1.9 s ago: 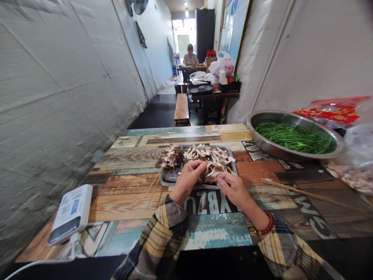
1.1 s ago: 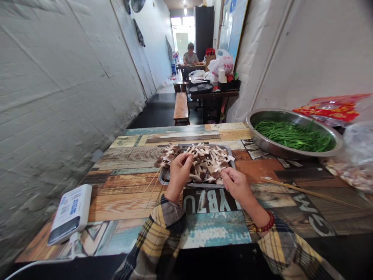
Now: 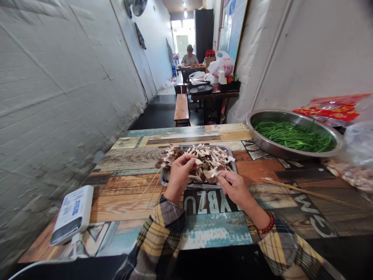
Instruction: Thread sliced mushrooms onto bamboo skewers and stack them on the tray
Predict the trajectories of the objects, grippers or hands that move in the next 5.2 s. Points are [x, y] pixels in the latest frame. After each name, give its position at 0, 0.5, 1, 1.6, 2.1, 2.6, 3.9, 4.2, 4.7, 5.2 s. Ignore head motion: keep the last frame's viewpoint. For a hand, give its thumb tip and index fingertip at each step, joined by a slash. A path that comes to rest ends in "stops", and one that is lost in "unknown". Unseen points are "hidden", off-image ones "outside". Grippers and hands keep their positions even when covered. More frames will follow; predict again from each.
bamboo skewer with mushroom slices: [213, 172] [208, 177] [211, 174] [211, 174] [212, 172] [215, 170] [220, 164] [219, 165] [217, 168] [211, 173]
oyster mushroom slice: [198, 162] [200, 166] [206, 163] [206, 161] [208, 165] [213, 165] hidden hidden hidden hidden
oyster mushroom slice: hidden hidden hidden hidden hidden hidden hidden [192, 165] [196, 162] [201, 161]
left hand: [197, 159]/[196, 158] [201, 159]/[200, 164] [204, 162]/[204, 164] [204, 162]/[204, 164] [208, 165]/[206, 167] [212, 166]/[213, 170] [188, 158]/[190, 159] [193, 166]/[192, 169] [199, 164]/[196, 165] [201, 162]/[202, 162]

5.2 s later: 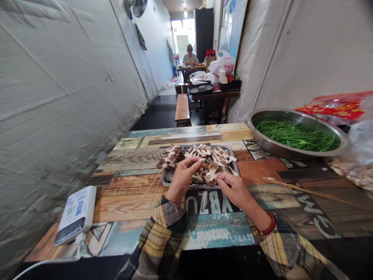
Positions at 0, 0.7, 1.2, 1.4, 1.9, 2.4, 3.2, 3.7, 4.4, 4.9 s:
bamboo skewer with mushroom slices: [213, 173] [213, 173] [213, 172] [214, 171] [213, 172] [214, 171] [214, 171] [217, 169] [222, 164] [221, 164]
oyster mushroom slice: [202, 161] [204, 161] [206, 164] [210, 165] [209, 166] [210, 166] [209, 168] hidden hidden hidden
left hand: [203, 162]/[203, 162] [203, 162]/[203, 161] [206, 166]/[205, 164] [209, 167]/[208, 166] [208, 165]/[207, 169] [207, 166]/[208, 165] [209, 170]/[208, 164] [204, 162]/[205, 165] [197, 166]/[200, 167] [196, 178]/[200, 180]
right hand: [218, 180]/[217, 186] [218, 180]/[217, 186] [218, 179]/[217, 186] [218, 179]/[218, 186] [217, 179]/[216, 185] [219, 178]/[220, 186] [219, 178]/[218, 183] [222, 176]/[221, 182] [226, 171]/[225, 177] [226, 171]/[224, 177]

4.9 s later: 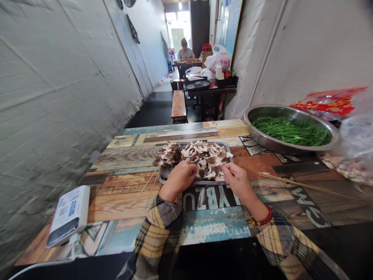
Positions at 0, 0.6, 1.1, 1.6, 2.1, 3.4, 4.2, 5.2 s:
bamboo skewer with mushroom slices: [218, 160] [212, 167] [209, 170] [208, 171] [208, 171] [209, 168] [209, 166] [216, 160]
oyster mushroom slice: [198, 173] [197, 160] [201, 160] [200, 159] [200, 158] [204, 161] [204, 161] hidden
left hand: [193, 175]/[197, 176] [196, 158]/[194, 158] [198, 157]/[197, 157] [197, 157]/[195, 157] [197, 157]/[193, 155] [204, 161]/[198, 156] [203, 159]/[204, 165] [188, 153]/[190, 153]
right hand: [223, 167]/[221, 174] [217, 174]/[218, 181] [214, 176]/[214, 182] [214, 177]/[214, 183] [214, 176]/[213, 183] [214, 175]/[214, 182] [214, 175]/[211, 179] [220, 171]/[219, 176]

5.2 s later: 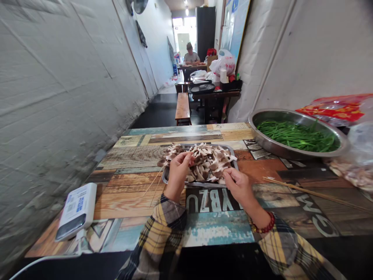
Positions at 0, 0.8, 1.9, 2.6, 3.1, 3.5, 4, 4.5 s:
bamboo skewer with mushroom slices: [220, 163] [221, 162] [215, 168] [214, 169] [213, 171] stops
left hand: [193, 154]/[194, 155] [196, 168]/[200, 170] [203, 161]/[204, 161] [208, 165]/[207, 158] [198, 159]/[194, 158] [197, 158]/[193, 158] [200, 159]/[195, 159] [201, 161]/[198, 162]
right hand: [224, 173]/[223, 178] [226, 172]/[224, 177] [220, 176]/[219, 182] [220, 177]/[218, 183] stops

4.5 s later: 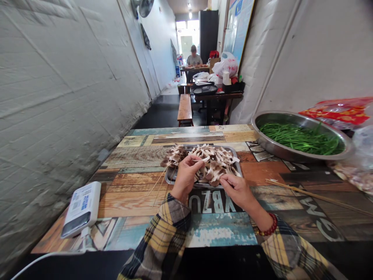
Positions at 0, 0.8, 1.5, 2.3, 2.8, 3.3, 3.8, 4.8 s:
bamboo skewer with mushroom slices: [215, 173] [214, 171] [217, 170] [225, 162] [226, 164] [225, 165] [217, 169] [213, 175]
oyster mushroom slice: [206, 161] [210, 164] [213, 164] hidden hidden hidden hidden hidden
left hand: [204, 162]/[201, 162] [209, 162]/[207, 169] [212, 164]/[210, 170] [198, 156]/[199, 159] [200, 167]/[205, 168] [203, 165]/[201, 164] [202, 160]/[197, 161] [202, 159]/[199, 156]
right hand: [221, 180]/[220, 186] [220, 179]/[218, 185] [221, 178]/[218, 184] [229, 172]/[227, 178] [229, 172]/[227, 178] [228, 172]/[226, 178] [223, 177]/[223, 184] [221, 180]/[219, 187]

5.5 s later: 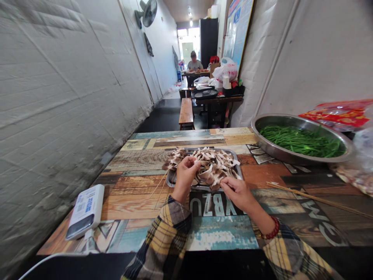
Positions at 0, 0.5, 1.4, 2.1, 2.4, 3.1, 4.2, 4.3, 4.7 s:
bamboo skewer with mushroom slices: [214, 177] [214, 177] [213, 177] [213, 176] [213, 176] [214, 174] [215, 172] [215, 172] [218, 169]
oyster mushroom slice: [202, 163] [204, 164] [206, 163] [204, 163] [204, 163] [208, 165] [210, 165] stops
left hand: [202, 162]/[198, 162] [202, 162]/[200, 162] [206, 164]/[204, 162] [204, 162]/[199, 155] [204, 161]/[200, 155] [209, 165]/[203, 158] [209, 165]/[208, 168] [210, 166]/[208, 169] [207, 161]/[208, 160]

